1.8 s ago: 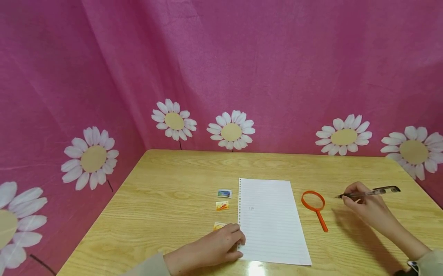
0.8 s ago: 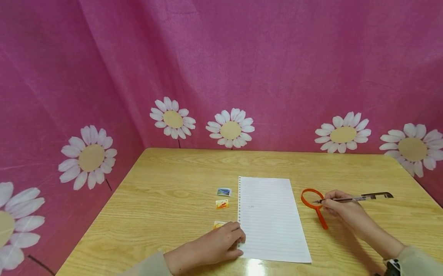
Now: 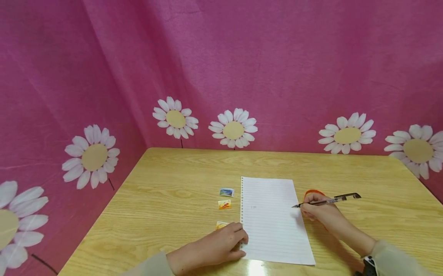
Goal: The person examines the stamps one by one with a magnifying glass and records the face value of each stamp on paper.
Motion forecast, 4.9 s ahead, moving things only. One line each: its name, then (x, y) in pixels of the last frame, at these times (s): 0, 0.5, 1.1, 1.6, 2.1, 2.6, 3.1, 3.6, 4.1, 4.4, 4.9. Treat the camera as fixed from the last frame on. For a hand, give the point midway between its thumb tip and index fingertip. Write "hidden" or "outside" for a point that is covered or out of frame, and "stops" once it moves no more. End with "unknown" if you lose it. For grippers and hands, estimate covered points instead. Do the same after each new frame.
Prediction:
black ballpoint pen: (327, 201) (311, 199) (297, 198) stops
right hand: (301, 203) (289, 203) (278, 202) stops

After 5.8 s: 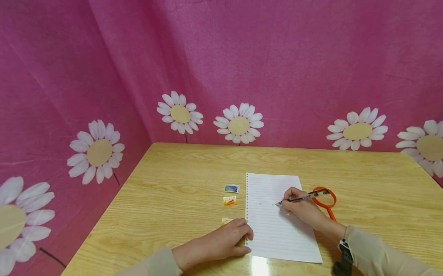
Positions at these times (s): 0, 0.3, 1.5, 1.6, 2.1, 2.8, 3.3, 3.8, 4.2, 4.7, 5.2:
black ballpoint pen: (303, 198) (303, 198) (307, 196) (308, 197) (317, 197) (343, 197) (359, 199) (380, 201) (389, 202) (396, 203) (400, 202)
right hand: (283, 200) (283, 200) (285, 198) (286, 198) (292, 197) (313, 194) (327, 195) (343, 194) (353, 194) (360, 194) (360, 191)

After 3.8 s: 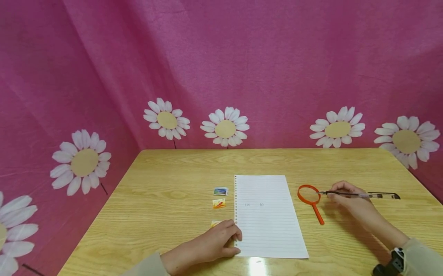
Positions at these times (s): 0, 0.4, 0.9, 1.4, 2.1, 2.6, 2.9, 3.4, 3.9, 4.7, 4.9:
black ballpoint pen: (359, 195) (367, 194) (374, 196) (377, 194) (377, 198) (362, 207) (361, 207) (349, 213) (344, 214) (340, 211) (339, 211)
left hand: (242, 242) (242, 242) (242, 242) (242, 241) (242, 241) (242, 241) (242, 241) (242, 242) (242, 241) (233, 218) (227, 207)
right hand: (326, 190) (335, 189) (341, 189) (341, 186) (344, 186) (351, 183) (347, 182) (333, 188) (328, 190) stops

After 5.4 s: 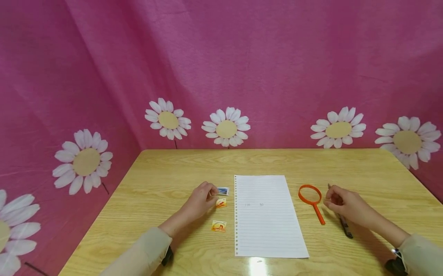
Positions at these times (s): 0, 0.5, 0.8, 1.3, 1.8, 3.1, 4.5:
orange magnifying glass: (314, 202) (314, 202) (313, 202) (313, 201) (312, 200) (308, 192) (286, 190)
right hand: (324, 199) (320, 209) (317, 212) (317, 213) (319, 211) (319, 203) (299, 197)

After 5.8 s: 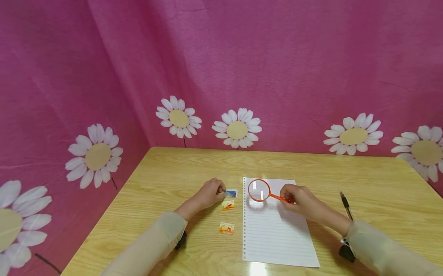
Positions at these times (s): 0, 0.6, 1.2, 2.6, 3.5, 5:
orange magnifying glass: (267, 194) (257, 193) (251, 194) (250, 194) (257, 195) (283, 197)
right hand: (282, 199) (271, 198) (267, 197) (266, 197) (273, 198) (298, 202)

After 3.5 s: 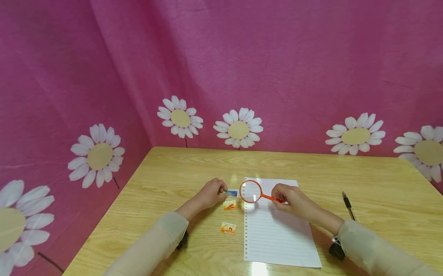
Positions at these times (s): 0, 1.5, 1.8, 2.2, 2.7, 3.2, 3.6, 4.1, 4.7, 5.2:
orange magnifying glass: (259, 195) (284, 197) (289, 198) (297, 198) (307, 200) (317, 201) (323, 198) (328, 198) (327, 203) (324, 205)
right hand: (274, 198) (299, 202) (304, 203) (313, 205) (323, 208) (332, 209) (335, 210) (337, 210) (334, 215) (329, 221)

